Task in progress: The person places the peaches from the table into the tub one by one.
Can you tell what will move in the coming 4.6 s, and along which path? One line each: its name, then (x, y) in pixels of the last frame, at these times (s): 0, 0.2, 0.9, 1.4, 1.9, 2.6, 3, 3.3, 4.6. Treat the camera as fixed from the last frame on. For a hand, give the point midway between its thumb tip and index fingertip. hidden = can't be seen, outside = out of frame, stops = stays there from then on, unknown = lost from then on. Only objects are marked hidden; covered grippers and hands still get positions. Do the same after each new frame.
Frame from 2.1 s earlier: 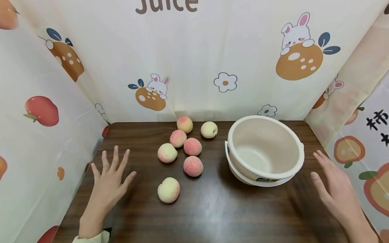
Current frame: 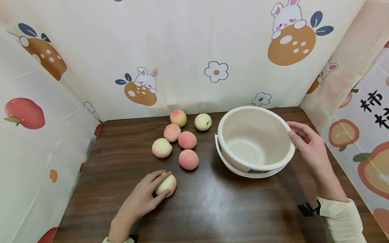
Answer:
white plastic tub: (255, 142) (254, 144) (246, 152) stops
pale yellow peach: (165, 185) (166, 185) (167, 180) (171, 167) (179, 153) (201, 141) (217, 139) (228, 141) (228, 157)
left hand: (170, 184) (170, 184) (172, 180) (176, 170) (183, 158) (205, 146) (222, 144) (234, 148) (230, 163)
right hand: (289, 128) (287, 130) (281, 138) stops

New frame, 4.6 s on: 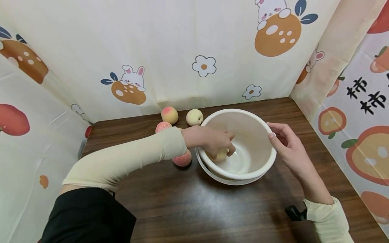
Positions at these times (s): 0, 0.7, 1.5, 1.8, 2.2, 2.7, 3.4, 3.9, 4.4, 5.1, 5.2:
left hand: (222, 158) (222, 157) (227, 154) (230, 151) (233, 147) (224, 146) (195, 147) (186, 149) (189, 153) (189, 157) (189, 157)

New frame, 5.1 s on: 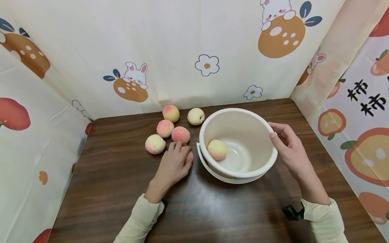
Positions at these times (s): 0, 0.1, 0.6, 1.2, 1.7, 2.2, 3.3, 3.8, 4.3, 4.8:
pink peach: (184, 155) (184, 155) (185, 156) (185, 156) (182, 146) (181, 137) (205, 134) (213, 136) (222, 139) (228, 146)
left hand: (190, 155) (190, 155) (191, 156) (190, 156) (188, 146) (189, 138) (212, 135) (221, 138) (230, 142) (237, 151)

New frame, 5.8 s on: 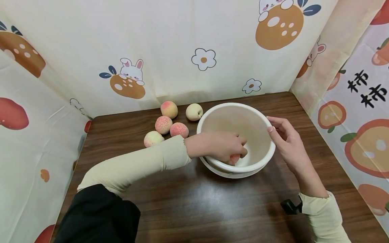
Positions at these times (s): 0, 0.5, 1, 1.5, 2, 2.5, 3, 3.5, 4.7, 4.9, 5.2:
left hand: (234, 161) (234, 163) (235, 166) (236, 168) (237, 164) (238, 156) (240, 148) (228, 140) (175, 127) (168, 129) (160, 132)

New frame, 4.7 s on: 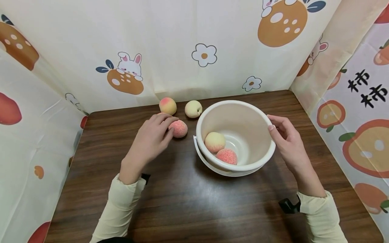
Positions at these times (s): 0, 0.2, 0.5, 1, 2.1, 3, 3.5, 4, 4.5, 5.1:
yellow peach with pink blush: (152, 137) (152, 137) (152, 137) (153, 137) (154, 137) (158, 129) (165, 119) (178, 115) (197, 116) (219, 126)
left hand: (175, 124) (167, 126) (159, 128) (157, 132) (161, 134) (166, 127) (174, 119) (187, 114) (207, 117) (229, 129)

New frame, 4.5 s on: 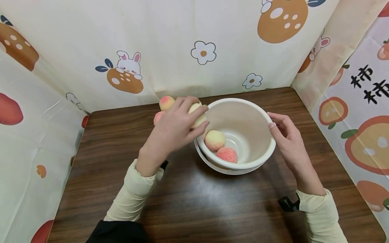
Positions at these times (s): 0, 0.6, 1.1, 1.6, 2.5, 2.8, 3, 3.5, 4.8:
yellow peach with pink blush: (196, 115) (218, 125) (224, 130) (222, 136) (219, 140) (218, 141) (218, 141) stops
left hand: (206, 116) (228, 127) (235, 135) (228, 141) (226, 149) (226, 149) (227, 149) (229, 145) (211, 112)

